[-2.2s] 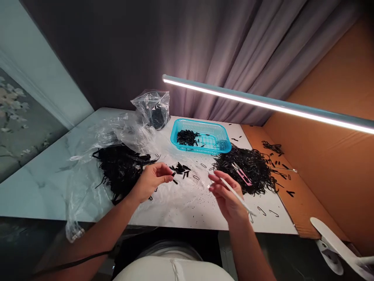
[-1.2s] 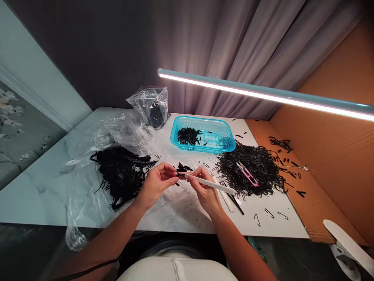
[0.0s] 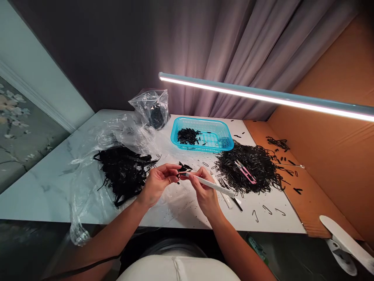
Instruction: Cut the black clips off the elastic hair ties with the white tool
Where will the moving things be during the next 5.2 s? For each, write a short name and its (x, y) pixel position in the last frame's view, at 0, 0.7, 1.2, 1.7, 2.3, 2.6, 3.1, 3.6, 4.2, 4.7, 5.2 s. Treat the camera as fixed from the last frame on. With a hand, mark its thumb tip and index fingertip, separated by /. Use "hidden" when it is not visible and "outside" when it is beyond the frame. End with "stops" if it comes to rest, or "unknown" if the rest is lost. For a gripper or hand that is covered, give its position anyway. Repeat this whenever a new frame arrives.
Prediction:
white craft knife: (209, 184) (217, 185) (212, 175) (254, 166) (257, 179) (264, 184) (263, 182) (261, 184) (206, 188) (202, 191) (240, 171)
black clip with elastic loop: (181, 176) (190, 177) (183, 174) (176, 183) hidden hidden hidden hidden hidden hidden hidden
black clip with elastic loop: hidden hidden hidden hidden hidden hidden hidden (164, 185) (176, 181) (175, 178) (180, 172)
left hand: (180, 178)/(180, 169) (191, 179)/(190, 173) (182, 178)/(182, 172) (179, 187)/(179, 176) (161, 166)/(165, 166) (143, 171)/(145, 172) (141, 169)/(145, 170) (163, 186)/(166, 187) (173, 182)/(170, 184) (172, 175)/(173, 175) (181, 173)/(180, 169)
right hand: (192, 174)/(195, 181) (199, 177)/(202, 182) (199, 167)/(202, 174) (239, 154)/(239, 160) (240, 166)/(240, 167) (248, 167)/(249, 168) (246, 167)/(247, 169) (244, 167)/(244, 169) (187, 183)/(189, 187) (184, 182)/(186, 186) (246, 172)/(244, 168)

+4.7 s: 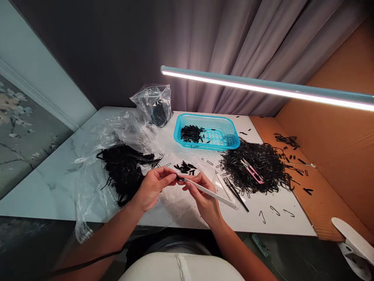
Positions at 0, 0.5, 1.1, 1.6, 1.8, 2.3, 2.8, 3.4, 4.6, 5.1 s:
white craft knife: (208, 192) (247, 170) (261, 173) (246, 198) (242, 205) (243, 209) (245, 207) (244, 210) (248, 221) (244, 218)
pink thread snips: (252, 172) (252, 172) (243, 178) (236, 183) (233, 185) (234, 184) (235, 184) (234, 186) (239, 192) (238, 191)
black clip with elastic loop: (179, 178) (184, 171) (198, 171) (207, 173) (210, 173) (214, 175) (213, 175) (212, 176) (216, 180) (216, 179)
left hand: (176, 176)/(177, 175) (185, 173)/(184, 169) (200, 170)/(197, 169) (208, 171)/(203, 169) (211, 173)/(206, 170) (217, 175)/(208, 167) (214, 174)/(209, 167) (215, 177)/(208, 169) (219, 181)/(213, 173) (218, 179)/(215, 173)
right hand: (189, 183)/(191, 186) (253, 171)/(251, 167) (256, 173)/(259, 172) (229, 189)/(220, 180) (222, 191)/(218, 179) (225, 189)/(222, 178) (224, 188)/(221, 179) (224, 191)/(221, 179) (227, 197)/(225, 184) (225, 196)/(224, 182)

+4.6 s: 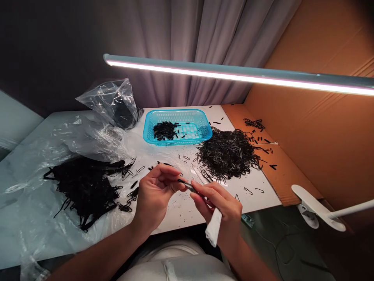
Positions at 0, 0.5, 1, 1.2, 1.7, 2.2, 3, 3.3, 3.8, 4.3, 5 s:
white craft knife: (215, 218) (212, 215) (224, 197) (226, 207) (223, 209) (217, 217) (217, 219) (216, 220) (215, 222) (235, 167) (201, 181)
pink thread snips: (199, 194) (198, 192) (212, 189) (211, 191) (207, 190) (207, 191) (206, 194) (205, 195) (203, 196) (229, 167) (198, 184)
black clip with elastic loop: (181, 181) (182, 181) (190, 181) (192, 178) (189, 176) (188, 176) (185, 180) (185, 181) (188, 185) (186, 182) (159, 168)
left hand: (185, 182)/(178, 175) (184, 179)/(181, 173) (193, 180)/(187, 171) (194, 179)/(188, 170) (192, 176)/(184, 170) (190, 178)/(181, 172) (189, 181)/(180, 176) (189, 182)/(181, 177) (190, 185)/(183, 179) (188, 182)/(183, 178) (158, 169)/(156, 171)
right hand: (196, 196)/(191, 183) (195, 194)/(191, 182) (203, 187)/(201, 176) (204, 190)/(201, 180) (202, 191)/(199, 181) (203, 194)/(201, 181) (200, 195)/(197, 182) (200, 196)/(197, 184) (196, 197)/(193, 185) (222, 167)/(225, 153) (190, 187)/(194, 190)

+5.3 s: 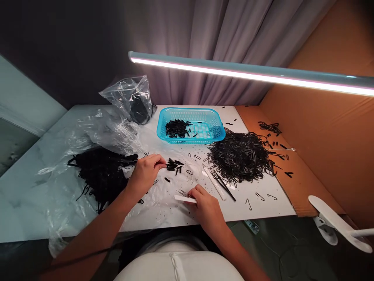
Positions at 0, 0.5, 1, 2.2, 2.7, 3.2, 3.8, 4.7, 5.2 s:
white craft knife: (188, 200) (234, 161) (187, 174) (234, 164) (204, 190) (202, 189) (195, 193) (249, 181) (180, 185)
pink thread snips: (186, 194) hidden hidden (215, 170) stops
black clip with elastic loop: hidden hidden hidden (155, 177) (167, 178) (171, 180) (168, 176) hidden hidden
left hand: (166, 165)/(165, 166) (154, 169)/(155, 171) (166, 182)/(167, 183) (159, 180)/(156, 173) (170, 183)/(167, 174) (173, 183)/(169, 174) (170, 179)/(168, 166) (155, 161)/(158, 162) (148, 176)/(151, 170)
right hand: (191, 200)/(188, 200) (234, 166)/(232, 162) (192, 177)/(190, 174) (219, 163)/(222, 159) (181, 182)/(183, 183) (178, 184)/(185, 188) (173, 178)/(174, 180) (236, 163)/(239, 169) (162, 183)/(163, 184)

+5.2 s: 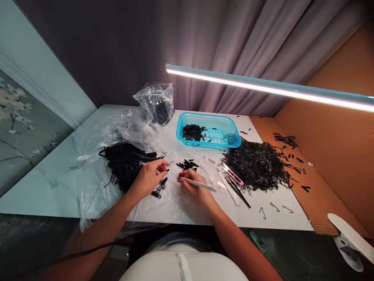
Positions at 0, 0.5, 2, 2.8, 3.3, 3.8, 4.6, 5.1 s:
white craft knife: (198, 183) (212, 179) (272, 174) (219, 184) (220, 183) (217, 184) (218, 178) (213, 172)
black clip with elastic loop: (179, 179) (185, 171) hidden hidden hidden hidden hidden hidden
left hand: (168, 172)/(170, 167) (183, 174)/(182, 165) (166, 178)/(166, 177) (189, 178)/(187, 167) (188, 174)/(192, 172) (192, 174)/(188, 169) (186, 170)/(186, 166) (187, 177)/(190, 170)
right hand: (181, 179)/(181, 181) (192, 172)/(193, 175) (257, 161)/(260, 165) (198, 177)/(200, 180) (198, 174)/(198, 178) (196, 172)/(196, 178) (198, 170)/(200, 175) (197, 170)/(199, 172)

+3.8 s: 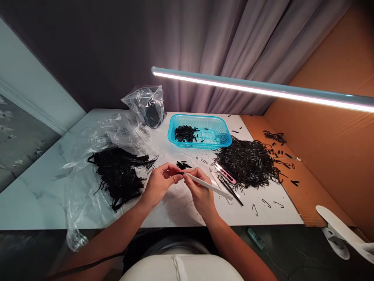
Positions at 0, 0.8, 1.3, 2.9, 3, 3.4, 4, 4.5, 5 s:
white craft knife: (207, 185) (208, 179) (203, 173) (308, 140) (285, 141) (299, 149) (228, 212) (240, 211) (252, 217)
black clip with elastic loop: (181, 173) (177, 173) (180, 176) (179, 182) (180, 184) (184, 182) (195, 187) (208, 189) hidden
left hand: (183, 176)/(180, 171) (177, 173)/(177, 168) (177, 179)/(181, 173) (181, 182)/(178, 179) (182, 181)/(179, 179) (184, 180)/(182, 179) (194, 181)/(195, 181) (186, 191)/(188, 192) (148, 199)/(149, 201)
right hand: (187, 174)/(187, 180) (188, 172)/(191, 177) (187, 173)/(189, 174) (276, 144)/(273, 151) (265, 149)/(262, 154) (267, 153)/(266, 154) (201, 194)/(201, 196) (213, 195)/(212, 195) (225, 189)/(226, 190)

